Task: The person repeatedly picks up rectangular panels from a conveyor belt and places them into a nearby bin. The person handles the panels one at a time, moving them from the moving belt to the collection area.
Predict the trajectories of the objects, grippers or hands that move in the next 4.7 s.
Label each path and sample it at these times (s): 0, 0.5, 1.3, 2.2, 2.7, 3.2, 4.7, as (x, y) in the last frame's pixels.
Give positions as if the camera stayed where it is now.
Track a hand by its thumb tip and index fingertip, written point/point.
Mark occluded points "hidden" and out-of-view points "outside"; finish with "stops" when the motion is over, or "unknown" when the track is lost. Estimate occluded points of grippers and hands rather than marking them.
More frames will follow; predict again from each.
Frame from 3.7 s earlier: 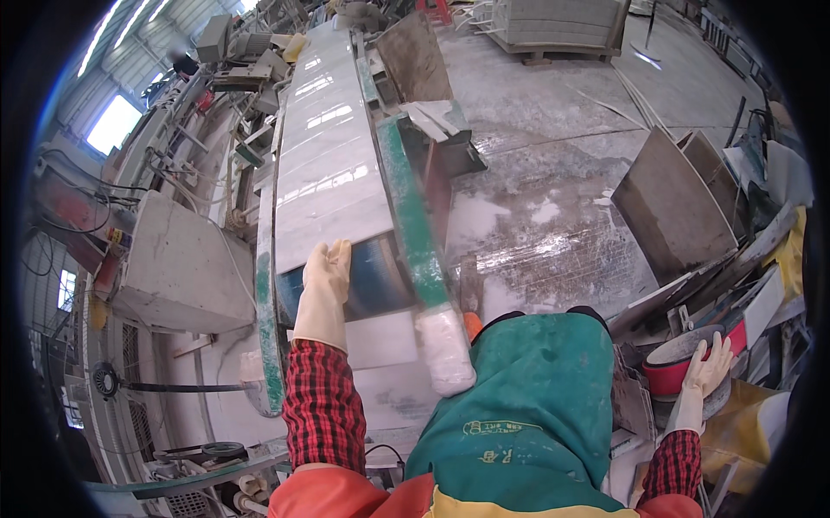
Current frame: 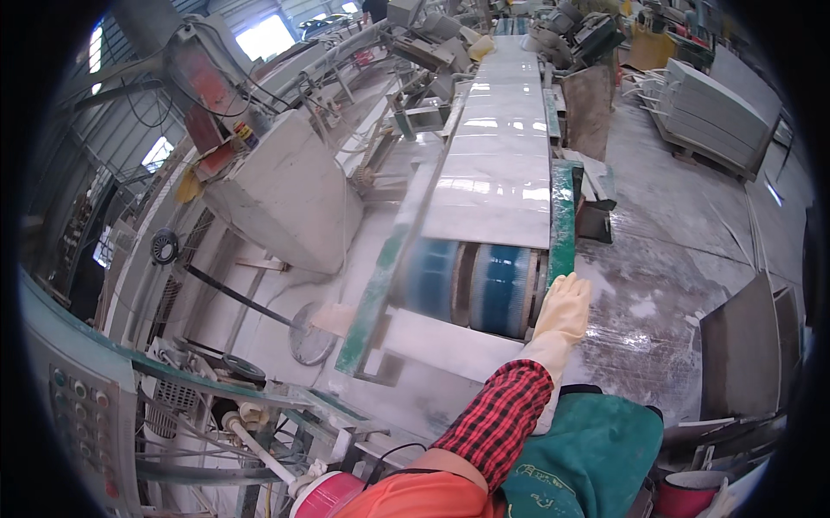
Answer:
white rectangular stone panel: hidden hidden (553, 272) (472, 256) (478, 254) (477, 249) (490, 237)
left hand: (585, 298)/(587, 294) (588, 304)/(589, 294) (500, 267)/(507, 257) (457, 258)/(455, 254) (461, 252)/(466, 252) (458, 250)/(463, 248) (567, 301)/(573, 273)

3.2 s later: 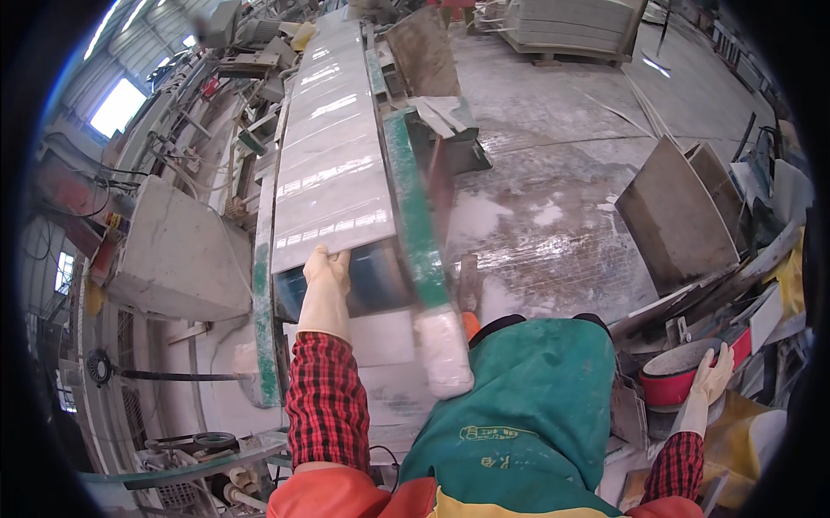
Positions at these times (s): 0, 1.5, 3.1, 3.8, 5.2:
white rectangular stone panel: (333, 240) (326, 216) stops
white rectangular stone panel: (765, 317) (758, 325) hidden (754, 330) (753, 330)
left hand: (318, 248)/(326, 243) (440, 251)/(433, 221) (446, 252)/(440, 225) stops
right hand: (713, 353)/(726, 344) (740, 326)/(753, 322) unknown

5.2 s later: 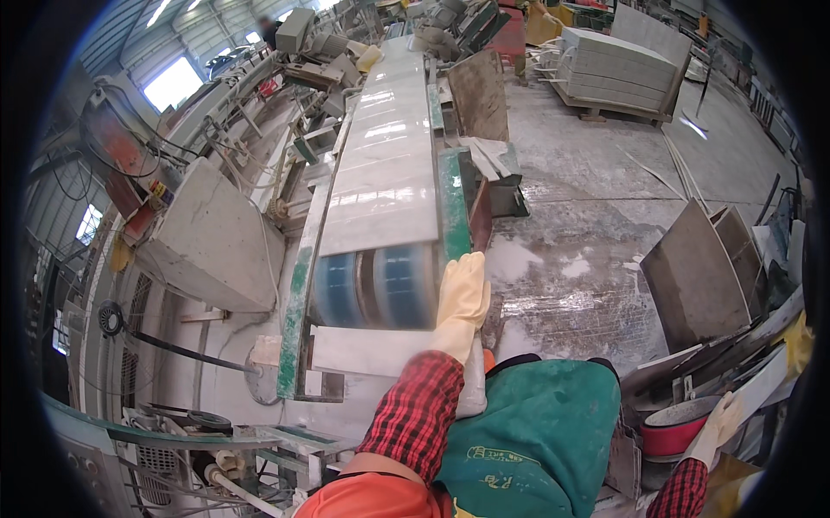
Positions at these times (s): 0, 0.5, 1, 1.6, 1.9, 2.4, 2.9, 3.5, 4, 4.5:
white rectangular stone panel: (756, 390) (755, 392) (754, 393) (752, 395) (749, 397) (752, 394) (743, 337) (443, 256) (377, 249) (375, 253)
left hand: (485, 281)/(483, 260) (486, 281)/(483, 262) (488, 281)/(483, 263) (488, 282)/(482, 264) (488, 281)/(483, 264) (489, 281)/(484, 267) (510, 275)/(505, 255) (423, 269)/(432, 259) (372, 263)/(372, 257) (367, 259)/(373, 256)
right hand: (731, 395)/(741, 394) (727, 397)/(738, 396) (725, 400)/(735, 398) (721, 404)/(731, 401) (716, 405)/(730, 403) (717, 409)/(729, 406) (720, 375)/(735, 352) (511, 295)/(490, 254) (705, 353)/(716, 330) (723, 401)/(737, 392)

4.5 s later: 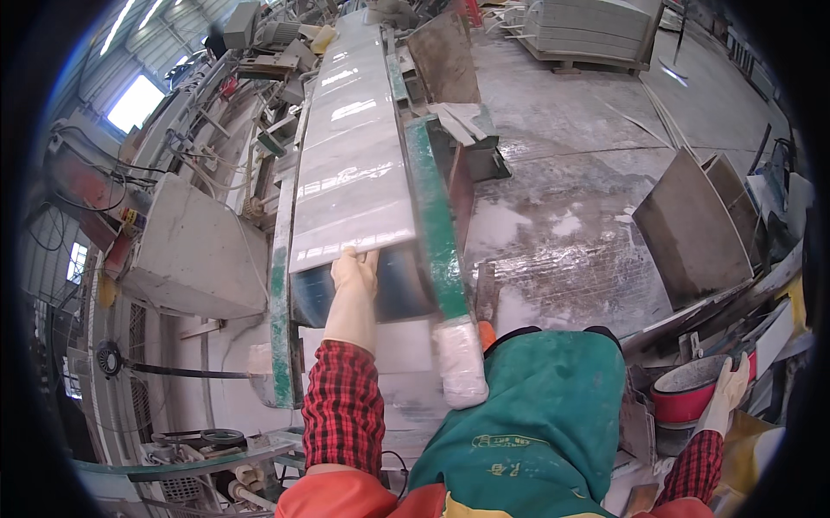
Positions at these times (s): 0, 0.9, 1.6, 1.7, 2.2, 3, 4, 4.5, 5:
white rectangular stone panel: (353, 241) (356, 241) (359, 218) stops
left hand: (347, 247)/(353, 243) (369, 246)/(373, 259) (477, 261)/(476, 238) (477, 261)/(476, 239) (474, 260)/(476, 241) (478, 261)/(479, 241) (484, 260)/(484, 242) stops
right hand: (733, 361)/(747, 353) (747, 357)/(761, 353) (753, 349)/(761, 353) (753, 350)/(761, 356) (752, 349)/(763, 351) (749, 352)/(759, 355) (745, 356)/(755, 357) (741, 358)/(752, 358) (739, 360)/(750, 361)

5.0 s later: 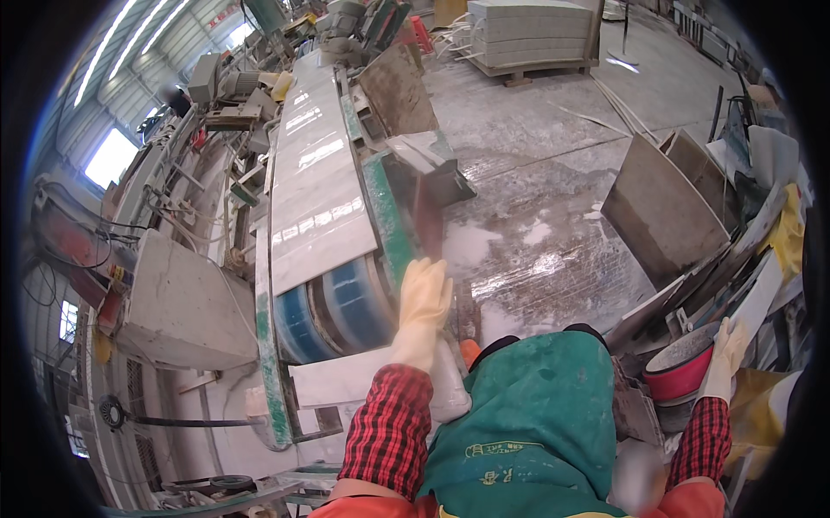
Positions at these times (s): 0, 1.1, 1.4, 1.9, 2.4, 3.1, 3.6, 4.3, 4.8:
white rectangular stone panel: (755, 302) (752, 308) (752, 310) (752, 313) (757, 315) (528, 226) (330, 277) (323, 277) (327, 272)
left hand: (448, 281)/(443, 263) (449, 279)/(446, 263) (450, 279)/(447, 265) (452, 278)/(449, 266) (454, 277)/(452, 265) (514, 252)/(516, 241) (327, 293)/(328, 283) (327, 283)/(324, 280) (324, 276)/(331, 274)
right hand: (729, 322)/(741, 319) (720, 327)/(736, 324) (718, 330)/(735, 325) (713, 339)/(736, 327) (726, 351)/(742, 339) (578, 296)/(565, 252) (527, 268)/(517, 240) (727, 335)/(739, 329) (724, 341)/(736, 333)

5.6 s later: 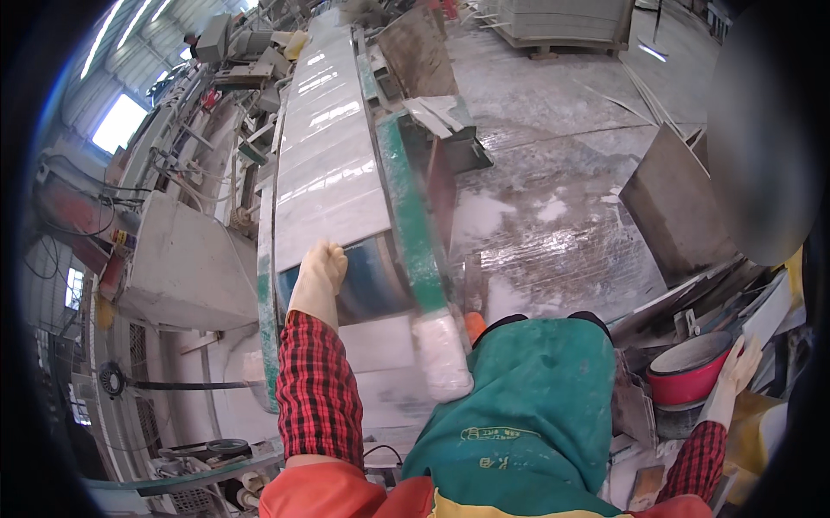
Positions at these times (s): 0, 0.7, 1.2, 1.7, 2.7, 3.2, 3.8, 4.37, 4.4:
white rectangular stone panel: (332, 233) (337, 211) stops
white rectangular stone panel: (765, 319) (766, 334) (758, 328) (742, 351) (724, 351) (712, 358) (715, 365) (736, 366) (733, 362)
left hand: (326, 239)/(331, 245) (439, 223)/(432, 196) (434, 243)/(431, 222) (438, 244)/(436, 226) (428, 243)/(425, 227) (425, 244)/(422, 229) (436, 247)/(433, 230) (459, 246)/(458, 237) (455, 244)/(455, 233)
right hand: (744, 337)/(756, 334) (734, 326)/(746, 329) (731, 327)/(737, 333) (714, 351)/(730, 349) (735, 325)/(746, 319) (745, 313)/(754, 311) (731, 332)/(751, 334) (706, 371)/(734, 365) (707, 369)/(734, 362)

